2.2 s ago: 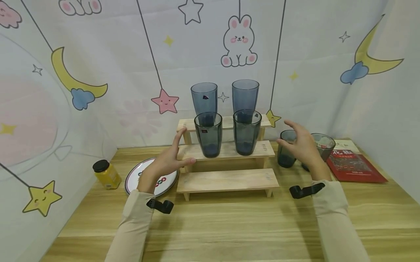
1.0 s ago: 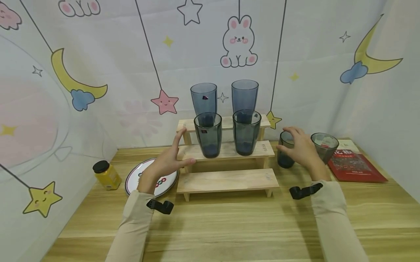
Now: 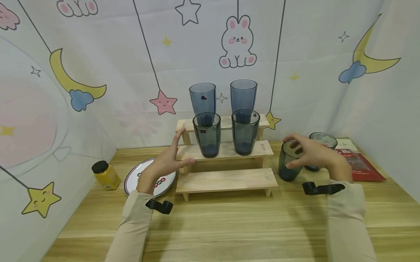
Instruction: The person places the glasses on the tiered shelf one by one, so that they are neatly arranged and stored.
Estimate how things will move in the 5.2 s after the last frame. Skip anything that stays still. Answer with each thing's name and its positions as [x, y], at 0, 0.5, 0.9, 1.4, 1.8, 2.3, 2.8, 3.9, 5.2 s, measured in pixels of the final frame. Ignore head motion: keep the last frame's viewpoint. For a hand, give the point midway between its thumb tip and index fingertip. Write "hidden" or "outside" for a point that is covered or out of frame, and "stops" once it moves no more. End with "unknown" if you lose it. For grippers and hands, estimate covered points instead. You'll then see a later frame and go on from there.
dark gray glass: [291, 161] [289, 165] [286, 160] [266, 167] [240, 172] [218, 170] [213, 168] stops
right hand: [278, 152] [277, 155] [271, 152] [252, 159] [227, 164] [209, 159] [205, 156] [211, 156] [266, 140]

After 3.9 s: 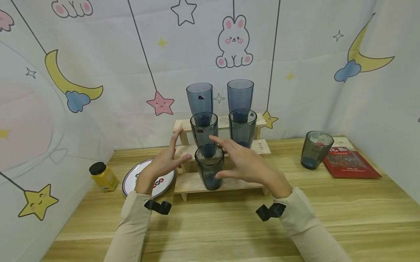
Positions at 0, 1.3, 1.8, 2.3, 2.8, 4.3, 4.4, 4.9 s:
dark gray glass: [316, 150] [316, 150] [316, 150] [315, 150] [316, 151] [297, 159] [297, 161] [289, 158]
right hand: [209, 156] [263, 139] [289, 138] [300, 138] [304, 139] [284, 148] [285, 149] [276, 148]

